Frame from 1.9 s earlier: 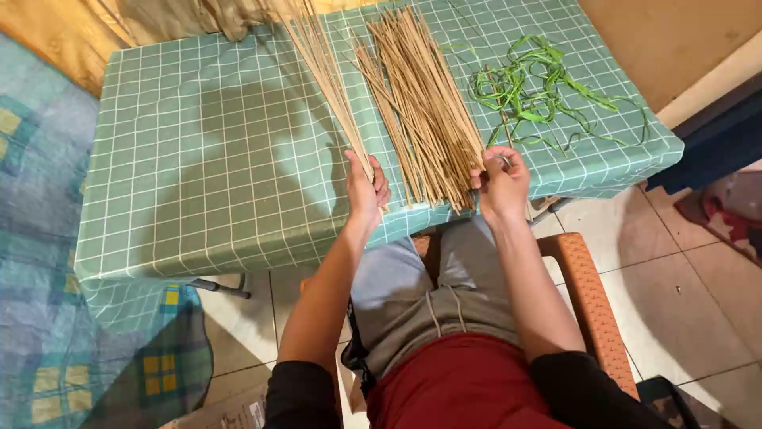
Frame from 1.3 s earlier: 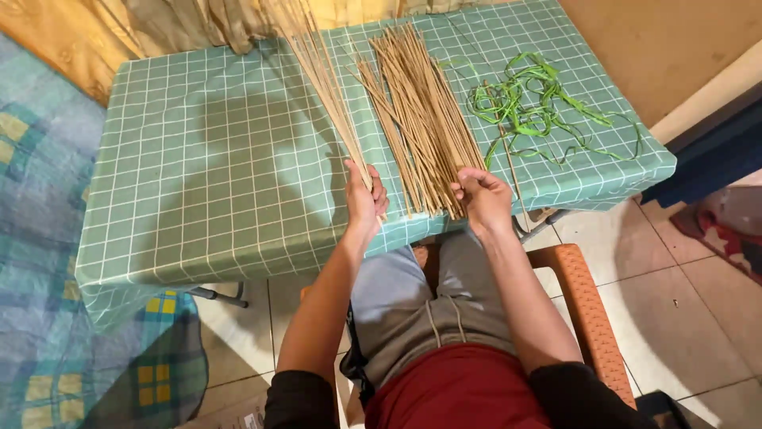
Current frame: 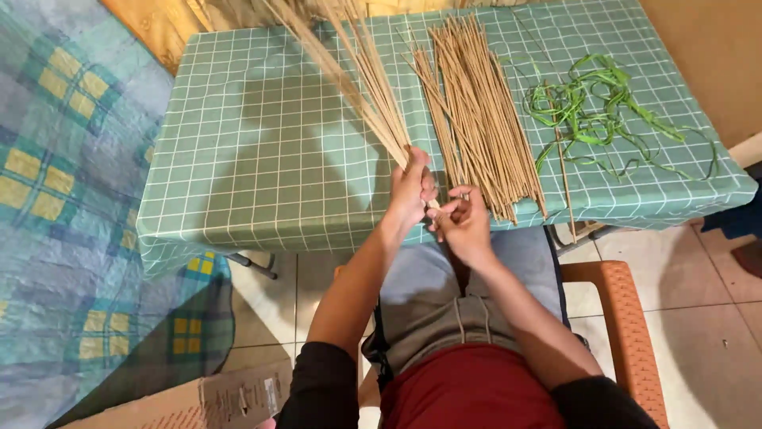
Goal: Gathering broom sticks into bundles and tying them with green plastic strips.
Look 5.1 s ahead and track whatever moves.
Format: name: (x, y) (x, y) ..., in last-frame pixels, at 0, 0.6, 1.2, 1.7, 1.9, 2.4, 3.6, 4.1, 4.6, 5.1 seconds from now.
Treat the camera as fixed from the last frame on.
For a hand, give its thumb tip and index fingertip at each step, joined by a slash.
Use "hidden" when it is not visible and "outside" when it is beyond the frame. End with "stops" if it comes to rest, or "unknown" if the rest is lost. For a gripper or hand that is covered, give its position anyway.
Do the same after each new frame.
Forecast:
bundle of broom sticks: (375, 110) (341, 105) (345, 113) (347, 114) (349, 113) (353, 114) (379, 117) (361, 112) (379, 119) (386, 117)
left hand: (415, 145)/(430, 164) (382, 133)/(397, 171) (412, 143)/(396, 175) (415, 147)/(399, 177) (417, 149)/(399, 178) (422, 150)/(402, 178) (432, 150)/(415, 179) (415, 144)/(405, 174) (431, 149)/(416, 179) (434, 150)/(419, 181)
right hand: (431, 209)/(448, 195) (445, 219)/(445, 202) (445, 215)/(443, 210) (447, 212)/(445, 208) (447, 212)/(445, 207) (447, 210)/(446, 204) (446, 209)/(482, 172) (449, 222)/(494, 156) (448, 213)/(484, 161) (450, 214)/(469, 172)

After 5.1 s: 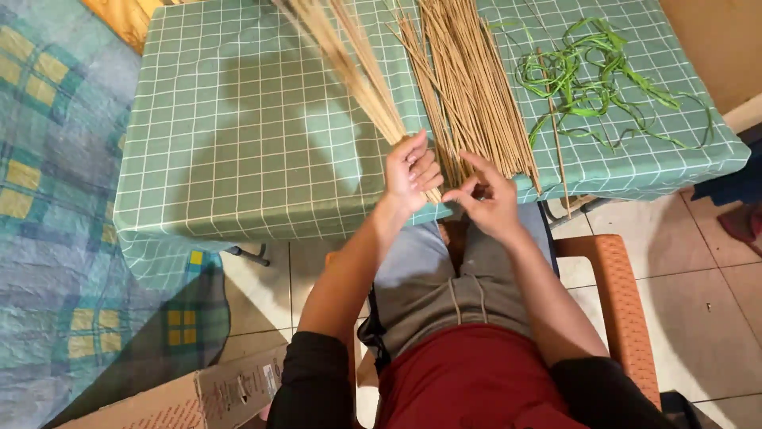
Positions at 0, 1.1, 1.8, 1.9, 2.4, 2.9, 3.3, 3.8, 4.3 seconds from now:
bundle of broom sticks: (371, 95) (375, 87) (375, 90) (375, 91) (382, 84) (392, 68) (382, 64) (386, 66) (379, 71)
left hand: (424, 130)/(409, 163) (423, 123)/(419, 162) (410, 119)/(414, 161) (413, 117)/(414, 160) (405, 118)/(420, 160) (392, 122)/(429, 138) (395, 124)/(417, 120) (401, 122)/(424, 129) (419, 127)/(417, 141)
right hand: (443, 196)/(461, 152) (434, 189)/(442, 172) (434, 190)/(444, 177) (432, 192)/(444, 178) (427, 199)/(442, 183) (496, 162)/(513, 150) (513, 155)/(516, 152) (499, 166)/(498, 169) (424, 202)/(423, 204)

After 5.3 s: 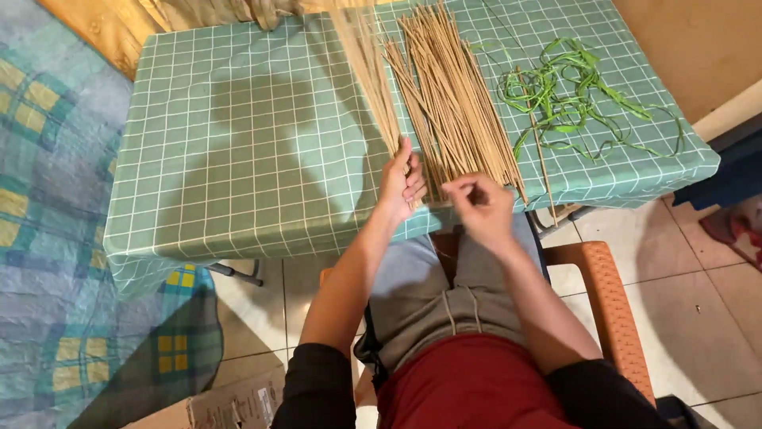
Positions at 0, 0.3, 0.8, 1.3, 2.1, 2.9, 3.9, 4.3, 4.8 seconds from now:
bundle of broom sticks: (379, 101) (377, 100) (374, 97) (384, 82) (354, 101) (381, 104) (361, 84) stops
thin broom stick: hidden hidden hidden hidden hidden hidden (484, 95) (493, 67) (479, 91)
left hand: (404, 138)/(414, 164) (408, 141)/(404, 169) (412, 144)/(399, 171) (404, 137)/(411, 168) (384, 134)/(405, 151) (374, 146)/(415, 176) (370, 144)/(403, 164) stops
right hand: (448, 185)/(448, 188) (480, 156)/(493, 145) (504, 144)/(501, 146) (457, 158)/(453, 157) (424, 181)/(417, 185) (433, 168)/(436, 172) (509, 148)/(509, 148) (519, 142)/(518, 141) (504, 150)/(507, 141)

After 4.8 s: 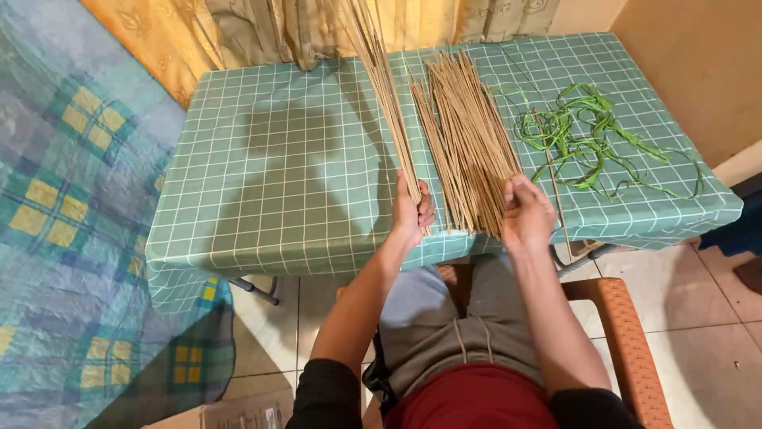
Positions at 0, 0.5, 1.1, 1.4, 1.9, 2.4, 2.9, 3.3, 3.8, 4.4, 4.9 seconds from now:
bundle of broom sticks: (392, 117) (383, 126) (350, 124) (340, 144) (393, 142) (399, 122) (390, 117) (395, 125) (381, 133) (374, 142) (411, 130)
thin broom stick: (495, 129) (392, 140) hidden hidden hidden hidden hidden hidden hidden hidden hidden
thin broom stick: hidden hidden hidden hidden hidden hidden (523, 121) (407, 144) hidden hidden hidden
left hand: (397, 170)/(425, 191) (423, 167)/(433, 178) (395, 161)/(407, 193) (419, 179)/(415, 210) (434, 182)/(445, 213) (389, 171)/(427, 189) (384, 172)/(421, 187) (420, 172)/(432, 195) (417, 168)/(423, 198) (437, 178)/(431, 213) (441, 174)/(430, 202)
right hand: (519, 183)/(521, 176) (436, 222)/(439, 216) (424, 225)/(431, 218) (487, 203)/(455, 202) (476, 203)/(456, 205) (506, 198)/(514, 196) (546, 191)/(547, 181) (447, 221)/(445, 223) (433, 227)/(439, 228) (482, 222)/(456, 215) (495, 179)/(504, 175)

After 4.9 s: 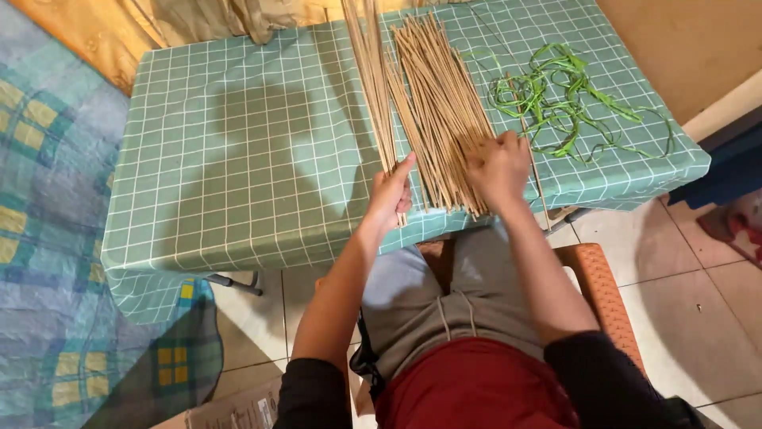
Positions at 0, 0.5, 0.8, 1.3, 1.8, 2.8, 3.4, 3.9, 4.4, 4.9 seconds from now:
bundle of broom sticks: (377, 105) (373, 106) (367, 105) (356, 107) (336, 116) (371, 112) (363, 98) (364, 92) (384, 97) (364, 102)
thin broom stick: hidden (471, 86) (481, 70) (390, 111) (295, 119) hidden hidden hidden hidden hidden
thin broom stick: hidden hidden hidden hidden hidden hidden hidden (497, 83) (370, 108) hidden
left hand: (413, 151)/(405, 182) (410, 155)/(400, 183) (406, 155)/(398, 180) (403, 147)/(411, 173) (381, 144)/(389, 175) (363, 155)/(407, 164) (365, 155)/(402, 167) (366, 153)/(402, 167) (417, 158)/(409, 182) (409, 157)/(411, 182)
right hand: (470, 152)/(480, 147) (477, 153)/(483, 151) (499, 130)/(501, 131) (425, 178)/(421, 184) (432, 201)/(425, 201) (445, 169)/(450, 166) (486, 175)/(493, 172) (520, 154)/(517, 151) (411, 212)/(411, 207) (419, 214)/(414, 215)

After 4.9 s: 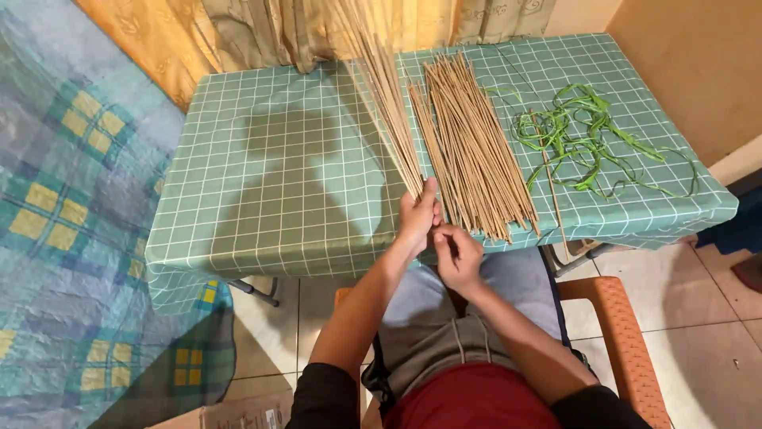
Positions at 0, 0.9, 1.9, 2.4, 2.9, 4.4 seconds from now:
bundle of broom sticks: (395, 125) (396, 128) (398, 131) (398, 136) (380, 134) (466, 131)
thin broom stick: hidden hidden (500, 107) (372, 124) hidden hidden
left hand: (433, 177)/(433, 201) (439, 174)/(437, 210) (438, 174)/(430, 201) (441, 177)/(434, 202) (415, 170)/(429, 197) (473, 222)/(472, 237)
right hand: (440, 231)/(435, 232) (457, 201)/(454, 199) (521, 188)/(515, 186) (440, 223)/(439, 222) (442, 226)/(439, 228) (442, 141)/(464, 129)

